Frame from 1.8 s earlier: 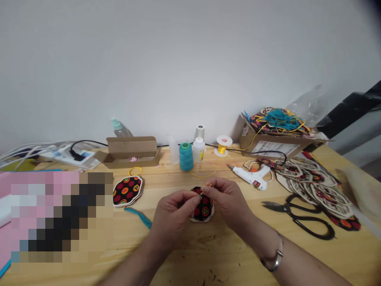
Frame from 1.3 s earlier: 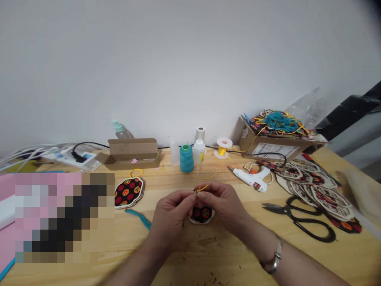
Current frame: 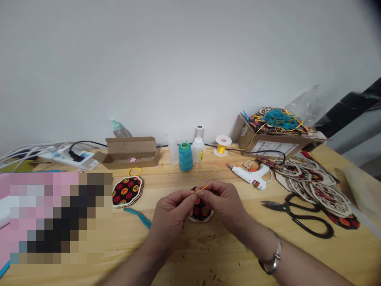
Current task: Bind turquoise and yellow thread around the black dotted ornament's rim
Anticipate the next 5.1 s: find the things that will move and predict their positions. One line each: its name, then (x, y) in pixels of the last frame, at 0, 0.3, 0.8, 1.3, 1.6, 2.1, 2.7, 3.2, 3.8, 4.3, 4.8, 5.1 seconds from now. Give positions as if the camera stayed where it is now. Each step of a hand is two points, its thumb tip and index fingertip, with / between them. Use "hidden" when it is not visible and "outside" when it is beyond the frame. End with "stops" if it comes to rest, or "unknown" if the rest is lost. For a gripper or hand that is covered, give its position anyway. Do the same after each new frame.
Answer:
turquoise tassel with yellow cord: (196, 193) (198, 195) (196, 197) (198, 195) (198, 196) (197, 195) (196, 194) (192, 191) (195, 194) (206, 200) (193, 191) (192, 190)
left hand: (198, 195)/(201, 198) (197, 194)/(200, 204) (201, 199)/(201, 187) (198, 200)/(205, 204) (198, 195)/(201, 203) (198, 196)/(196, 204) (197, 194)/(198, 198) (193, 189)/(193, 192) (196, 194)/(198, 194) (204, 205)/(213, 206) (194, 191)/(195, 192) (193, 191)/(194, 193)
right hand: (197, 192)/(196, 193) (198, 191)/(200, 195) (199, 191)/(201, 197) (199, 191)/(201, 197) (200, 191)/(201, 197) (199, 193)/(199, 198) (196, 194)/(197, 193) (196, 197)/(190, 203) (201, 209)/(196, 205) (205, 194)/(202, 198) (197, 198)/(196, 207) (198, 204)/(193, 207)

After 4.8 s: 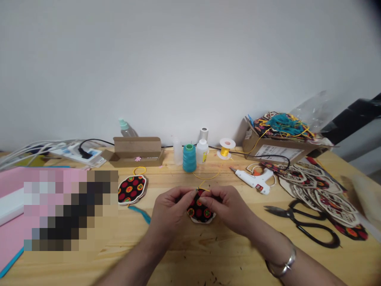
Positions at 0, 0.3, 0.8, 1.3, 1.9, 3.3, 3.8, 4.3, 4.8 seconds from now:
turquoise tassel with yellow cord: (197, 191) (196, 191) (196, 191) (201, 199) (197, 189) (199, 191) (197, 190) (199, 194) (202, 195)
left hand: (198, 192)/(199, 193) (197, 191)/(198, 194) (197, 192)/(197, 195) (203, 202)/(210, 204) (196, 190)/(199, 192) (198, 193)/(201, 198) (197, 191)/(199, 193) (200, 195)/(204, 196) (201, 194)/(204, 197)
right hand: (201, 199)/(199, 208) (202, 205)/(196, 208) (204, 209)/(198, 210) (206, 206)/(203, 200) (205, 195)/(200, 200) (204, 196)/(201, 204) (203, 207)/(200, 210) (205, 207)/(199, 204) (203, 196)/(204, 204)

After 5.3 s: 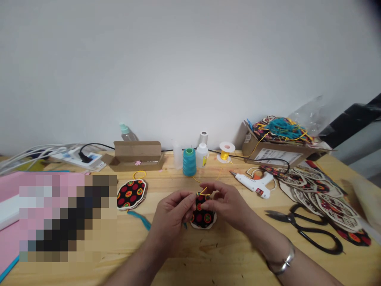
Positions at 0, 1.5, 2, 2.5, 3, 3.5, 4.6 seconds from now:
turquoise tassel with yellow cord: (197, 195) (195, 193) (194, 192) (194, 192) (199, 197) (204, 203) (195, 193)
left hand: (196, 194)/(198, 199) (194, 194)/(194, 201) (195, 192)/(193, 199) (195, 193)/(196, 200) (207, 214)/(211, 222) (203, 203)/(203, 216) (195, 193)/(196, 201)
right hand: (203, 205)/(199, 189) (196, 212)/(188, 203) (201, 217)/(195, 220) (198, 227)/(187, 224) (208, 210)/(201, 211) (207, 198)/(202, 200) (199, 226)/(194, 233)

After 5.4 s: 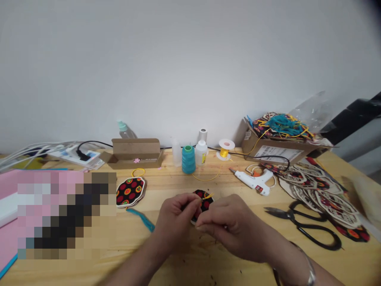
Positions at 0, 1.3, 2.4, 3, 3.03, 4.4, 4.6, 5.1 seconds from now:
turquoise tassel with yellow cord: (201, 199) (192, 191) (193, 191) (208, 211) (208, 210) (200, 198) (203, 208) (205, 202)
left hand: (201, 202)/(204, 210) (193, 191)/(193, 202) (192, 190)/(193, 198) (207, 208)/(205, 221) (207, 208)/(204, 221) (199, 198)/(202, 207) (207, 208)/(212, 218) (205, 205)/(208, 214)
right hand: (202, 227)/(199, 236) (202, 221)/(200, 235) (204, 225)/(209, 235) (207, 196)/(202, 199) (207, 196)/(202, 198) (204, 219)/(205, 231) (207, 213)/(201, 221) (208, 197)/(197, 200)

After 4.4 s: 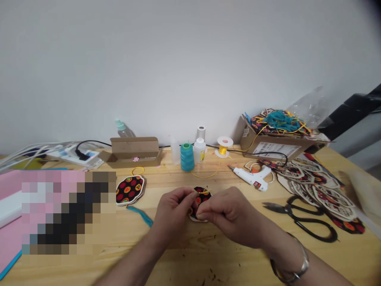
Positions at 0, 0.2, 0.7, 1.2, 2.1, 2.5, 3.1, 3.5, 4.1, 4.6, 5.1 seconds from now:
turquoise tassel with yellow cord: (198, 194) (202, 204) (203, 198) (195, 190) (200, 199) (205, 201) (195, 190) (194, 186) (186, 181) (183, 179) (181, 179)
left hand: (198, 194)/(201, 203) (206, 204)/(210, 213) (203, 201)/(206, 209) (195, 192)/(197, 197) (200, 201)/(206, 210) (205, 204)/(207, 212) (196, 193)/(199, 195) (195, 189)/(196, 190) (188, 185)/(191, 188) (185, 183)/(186, 186) (184, 183)/(184, 187)
right hand: (203, 214)/(203, 225) (205, 208)/(199, 216) (206, 192)/(196, 196) (203, 199)/(192, 200) (206, 202)/(205, 204) (207, 196)/(204, 202) (201, 199)/(197, 205) (202, 202)/(197, 198) (196, 214)/(191, 210) (195, 223)/(196, 222) unknown

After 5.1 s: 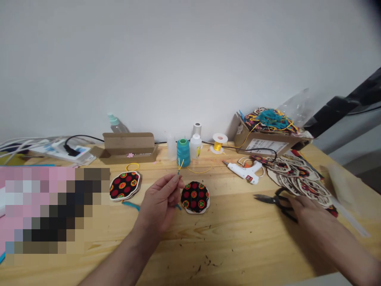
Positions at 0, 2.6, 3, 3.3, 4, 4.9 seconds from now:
turquoise tassel with yellow cord: (179, 173) (165, 177) (165, 177) (166, 178) (174, 173) (179, 174)
black scissors: hidden (270, 219) (233, 206) (216, 201) (276, 201) (275, 200)
left hand: (181, 176)/(181, 181) (168, 181)/(169, 184) (170, 181)/(170, 184) (170, 181)/(170, 184) (179, 180)/(179, 181) (181, 178)/(181, 185)

